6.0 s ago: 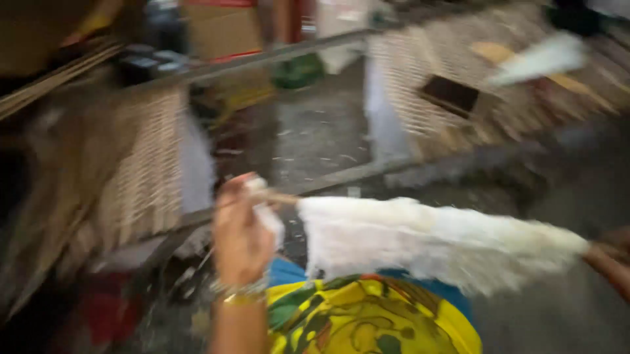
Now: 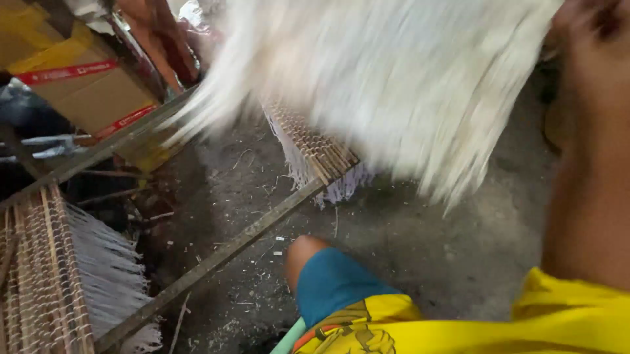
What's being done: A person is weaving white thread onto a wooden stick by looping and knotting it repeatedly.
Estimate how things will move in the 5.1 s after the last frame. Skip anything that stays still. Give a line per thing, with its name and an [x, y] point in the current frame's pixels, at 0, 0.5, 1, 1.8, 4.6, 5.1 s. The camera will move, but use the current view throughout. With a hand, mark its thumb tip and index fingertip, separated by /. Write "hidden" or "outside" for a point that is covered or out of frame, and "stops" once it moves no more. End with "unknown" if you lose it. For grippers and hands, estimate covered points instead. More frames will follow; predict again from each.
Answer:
long wooden stick: hidden hidden hidden hidden [224, 328] outside
bundle of white thread: hidden hidden outside outside outside [300, 325]

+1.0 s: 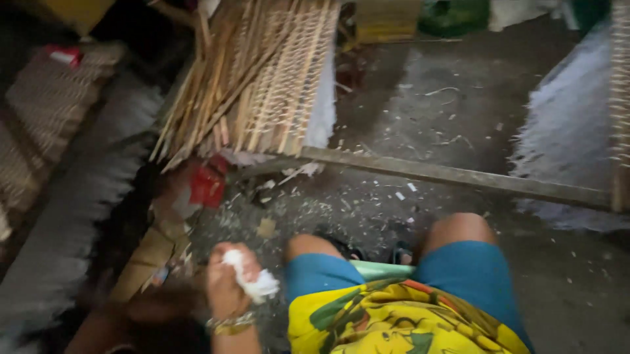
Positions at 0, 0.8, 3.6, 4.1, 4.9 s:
long wooden stick: hidden hidden [403, 229] [390, 252] [374, 261]
bundle of white thread: [251, 277] [303, 302] [322, 215] [471, 295] [437, 301]
left hand: [230, 266]/[231, 252] [277, 302]/[273, 297] [313, 200]/[309, 184] [298, 228]/[303, 222] [433, 287]/[438, 270]
right hand: [578, 141]/[570, 134] [192, 139]/[195, 117] [521, 274]/[513, 258] [504, 295]/[503, 283] [461, 286]/[447, 270]

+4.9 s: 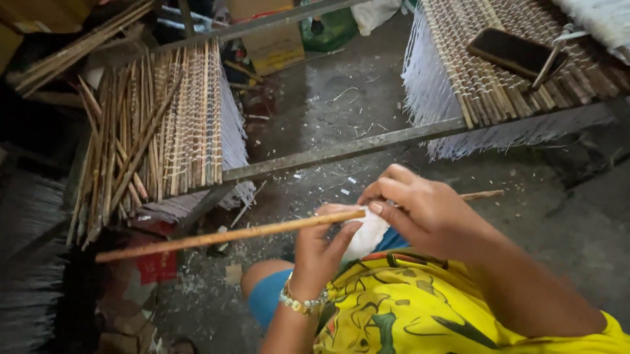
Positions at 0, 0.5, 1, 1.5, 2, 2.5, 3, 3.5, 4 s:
long wooden stick: [305, 223] [306, 216] [296, 203] [297, 204] [302, 202] [305, 201] [317, 192] [304, 197] [324, 187]
bundle of white thread: [366, 232] [374, 227] [375, 227] [370, 228] [370, 226] [367, 224] [372, 218] [372, 212] [381, 219]
left hand: [360, 223]/[361, 210] [359, 223]/[363, 213] [356, 219]/[362, 214] [347, 215]/[344, 197] [350, 211]/[366, 209] [321, 208]/[327, 202] [303, 205]/[313, 201] [356, 213]/[353, 206] [338, 198]/[343, 196]
right hand: [372, 206]/[363, 203] [383, 205]/[369, 201] [375, 202]/[371, 196] [372, 198]/[370, 197] [370, 204]/[372, 195] [367, 204]/[373, 194] [373, 199]/[381, 190] [379, 186]/[369, 187] [385, 192]/[379, 174]

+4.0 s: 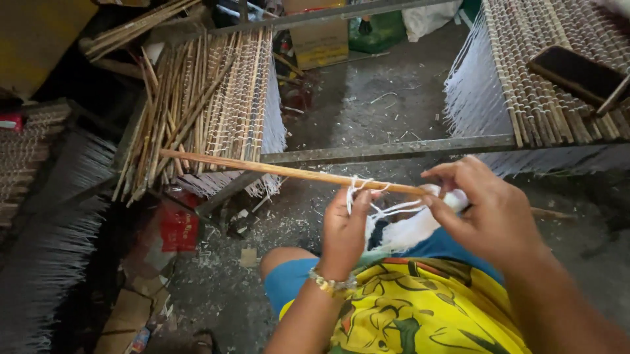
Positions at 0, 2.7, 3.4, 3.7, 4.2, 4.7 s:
long wooden stick: [364, 183] [400, 150] [352, 181] [346, 179] [350, 175] [369, 175]
bundle of white thread: [418, 224] [453, 199] [418, 219] stops
left hand: [376, 197]/[381, 196] [381, 194]/[379, 194] [412, 204]/[416, 202] [418, 199]/[396, 211] [395, 187]/[406, 190] [386, 188]/[390, 189]
right hand: [427, 198]/[423, 179] [473, 146]/[473, 143] [424, 192]/[422, 182] [427, 183]/[419, 179] [433, 189]/[423, 179] [424, 188]/[428, 180]

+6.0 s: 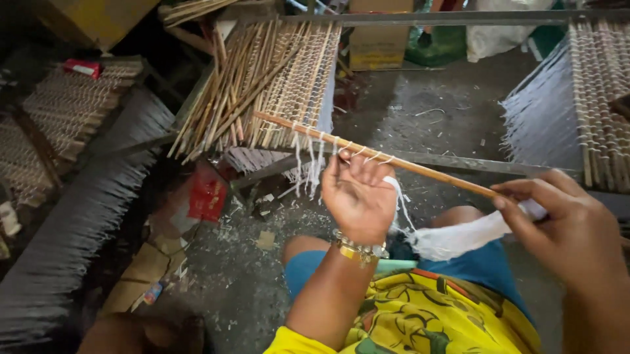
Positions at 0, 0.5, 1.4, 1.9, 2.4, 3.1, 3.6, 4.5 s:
long wooden stick: [433, 174] [464, 114] [417, 174] [401, 167] [388, 161] [384, 156] [384, 155] [398, 157]
bundle of white thread: [471, 234] [512, 213] [475, 226] [482, 220] [474, 227] [477, 224] [466, 221] [468, 217]
left hand: [336, 155]/[344, 158] [347, 179]/[365, 200] [472, 207]/[467, 182] [474, 213]/[472, 210] [463, 195]/[464, 201] [479, 209]/[469, 203] [417, 179]/[436, 187] [395, 168]/[403, 167]
right hand: [499, 203]/[500, 193] [559, 146]/[564, 138] [526, 198]/[504, 186] [507, 199]/[500, 197] [493, 198]/[502, 199] [491, 197]/[497, 189] [494, 197]/[497, 189] [499, 194]/[497, 189]

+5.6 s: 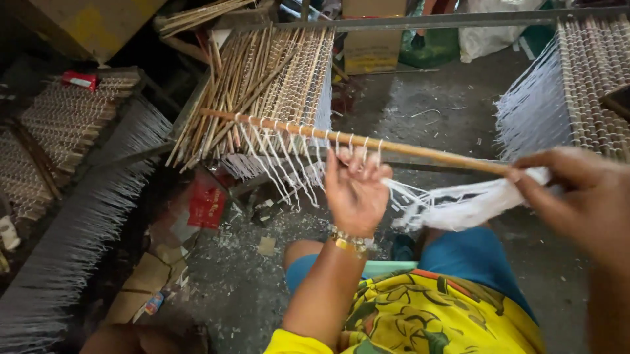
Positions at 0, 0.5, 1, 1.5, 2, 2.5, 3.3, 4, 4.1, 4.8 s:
long wooden stick: [413, 150] [435, 130] [381, 162] [352, 157] [345, 157] [344, 150] [364, 153] [359, 151] [358, 147] [370, 143]
bundle of white thread: [477, 204] [507, 202] [459, 230] [462, 217] [465, 226] [463, 224] [462, 224] [468, 222] [465, 220] [459, 208]
left hand: [329, 149]/[346, 164] [400, 207]/[399, 214] [469, 207]/[467, 191] [452, 196]/[458, 198] [467, 205]/[469, 203] [407, 181]/[415, 177] [382, 168]/[391, 163] [393, 173]/[389, 163] [393, 174]/[397, 177] [362, 151]/[373, 163]
right hand: [511, 177]/[514, 165] [530, 161]/[538, 138] [512, 187]/[488, 179] [483, 198]/[489, 190] [476, 195]/[495, 198] [483, 189]/[493, 192] [505, 191]/[492, 182] [499, 190]/[494, 183] [491, 190]/[491, 182] [494, 182]/[500, 178]

